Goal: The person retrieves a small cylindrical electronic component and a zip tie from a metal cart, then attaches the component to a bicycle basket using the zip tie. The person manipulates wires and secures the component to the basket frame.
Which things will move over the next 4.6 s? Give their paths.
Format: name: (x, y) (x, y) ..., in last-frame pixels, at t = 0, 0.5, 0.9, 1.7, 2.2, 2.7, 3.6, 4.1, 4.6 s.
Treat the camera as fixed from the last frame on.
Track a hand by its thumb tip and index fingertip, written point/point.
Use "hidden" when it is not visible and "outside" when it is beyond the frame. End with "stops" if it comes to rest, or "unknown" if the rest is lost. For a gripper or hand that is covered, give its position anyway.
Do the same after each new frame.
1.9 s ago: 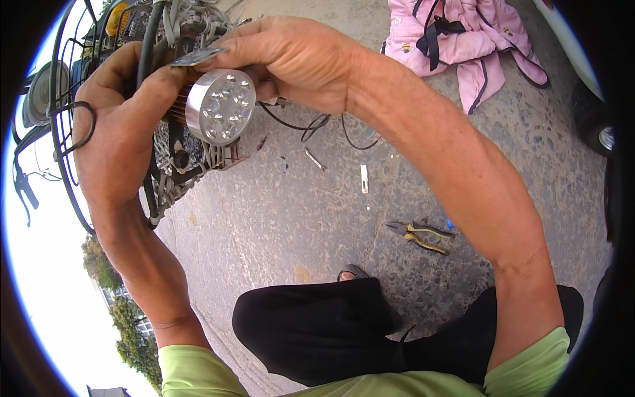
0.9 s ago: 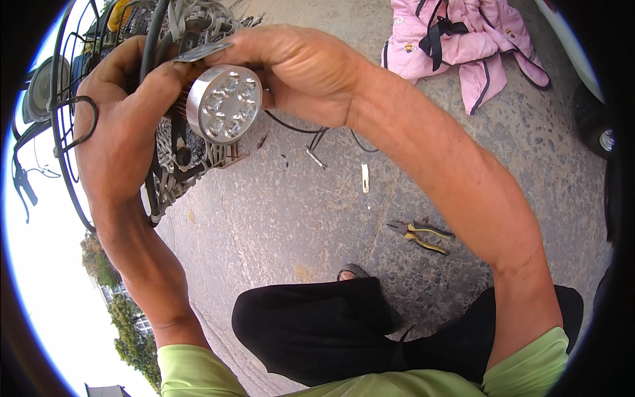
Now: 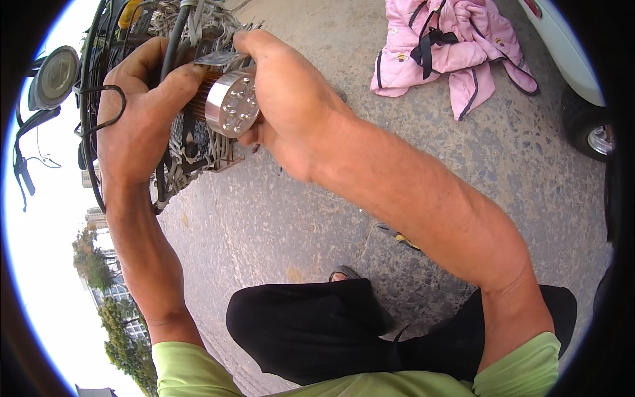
round silver LED lamp with orange fins: (228, 102) (221, 116) (216, 128) (245, 195) (248, 233) (301, 213) (296, 225) (293, 226) (335, 204)
small metal bolt: hidden hidden hidden (198, 98) (199, 98) hidden hidden hidden (161, 88)
left hand: (196, 68)/(193, 61) (172, 80)/(180, 94) (152, 78)/(183, 93) (186, 105)/(189, 87) (188, 103)/(193, 88) (205, 96)/(213, 78) (201, 119)/(217, 106) (198, 103)/(208, 89) (157, 107)/(168, 84)
right hand: (245, 45)/(216, 73) (235, 59)/(205, 82) (238, 72)/(203, 98) (292, 108)/(282, 128) (315, 141)/(311, 156) (355, 155)/(354, 167) (358, 152)/(358, 164) (356, 154)/(355, 167) (365, 158)/(362, 173)

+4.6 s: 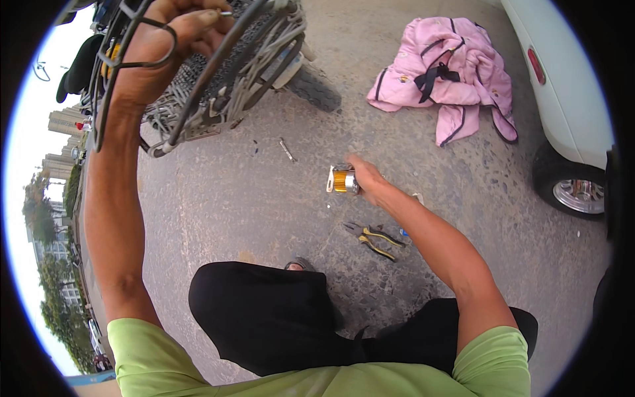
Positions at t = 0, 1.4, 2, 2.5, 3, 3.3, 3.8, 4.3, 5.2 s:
round silver LED lamp with orange fins: (343, 180) (376, 200) stops
small metal bolt: (225, 14) (222, 140) (339, 154) (328, 140) (326, 134) (327, 137) (323, 142) stops
left hand: (221, 27)/(227, 16) (217, 150)/(223, 114) (331, 157)/(335, 149) (324, 140)/(324, 134) (322, 137)/(321, 131) (322, 143)/(321, 134) (316, 146)/(313, 138) (312, 147)/(310, 140) (314, 145)/(321, 139)
right hand: (349, 157)/(341, 171) (378, 157)/(383, 169) (341, 135)/(333, 150) (334, 137)/(324, 141) (333, 134)/(324, 134) (334, 139)/(323, 135) (332, 143)/(322, 139) (331, 136)/(324, 137) (328, 130)/(316, 136)

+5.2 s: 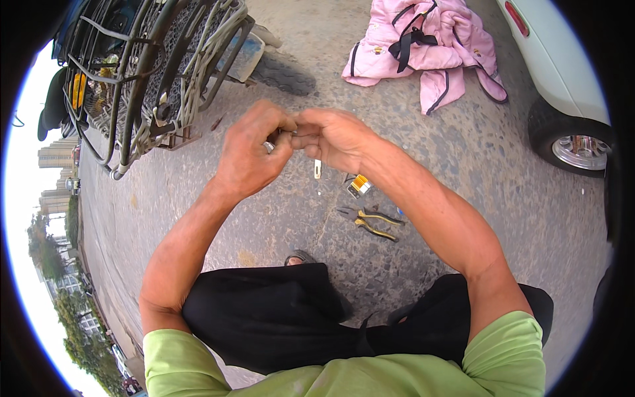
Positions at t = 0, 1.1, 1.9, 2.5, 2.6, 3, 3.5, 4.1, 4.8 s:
small metal bolt: (294, 134) (285, 122) (289, 127) (302, 133) (305, 133) hidden hidden hidden hidden
left hand: (284, 134)/(290, 126) (278, 125)/(279, 116) (285, 130)/(285, 121) (296, 136)/(296, 129) (296, 137)/(297, 129) (303, 138)/(303, 132) (298, 135)/(300, 127) (286, 128)/(289, 118) (300, 137)/(306, 126)
right hand: (298, 115)/(287, 124) (298, 115)/(292, 121) (297, 119)/(288, 125) (326, 71)/(291, 96) (326, 70)/(291, 95) (322, 73)/(288, 98) (311, 76)/(281, 103) (316, 71)/(284, 99) (307, 80)/(271, 111)

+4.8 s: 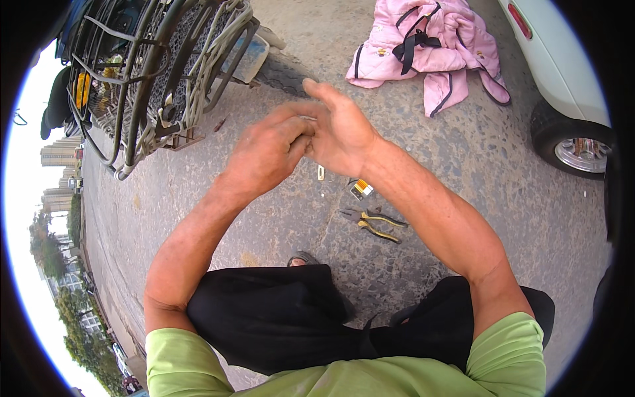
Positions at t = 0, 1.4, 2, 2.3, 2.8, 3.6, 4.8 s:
left hand: (305, 139)/(310, 128) (284, 117)/(287, 119) (287, 115)/(286, 117) (282, 118)/(287, 113) (283, 119)/(288, 113) (283, 117)/(285, 110) (278, 117)/(280, 109)
right hand: (311, 82)/(275, 112) (298, 112)/(297, 119) (300, 113)/(299, 118) (303, 109)/(301, 114) (301, 106)/(300, 110) (300, 108)/(295, 113) (297, 112)/(288, 111)

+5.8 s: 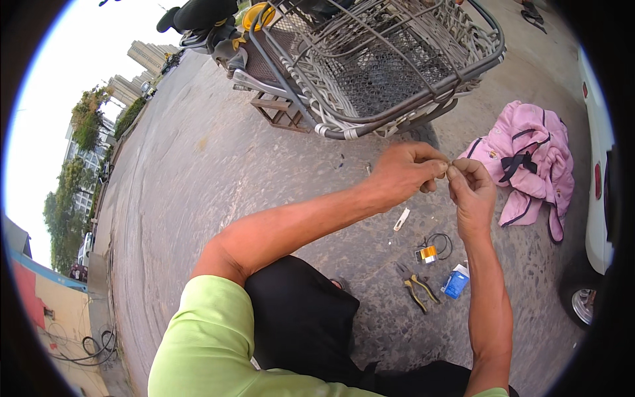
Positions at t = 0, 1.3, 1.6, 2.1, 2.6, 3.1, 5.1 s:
small metal bolt: (449, 166) (442, 163) (442, 165) (437, 166) (445, 178) (432, 191) hidden
left hand: (444, 168)/(443, 167) (437, 159)/(441, 158) (439, 164)/(440, 159) (434, 162)/(437, 158) (437, 176)/(443, 169) (415, 186)/(434, 176) unknown
right hand: (451, 169)/(453, 165) (443, 171)/(444, 160) (444, 170)/(448, 163) (440, 173)/(442, 167) (469, 156)/(458, 152) (475, 98)/(462, 97) unknown

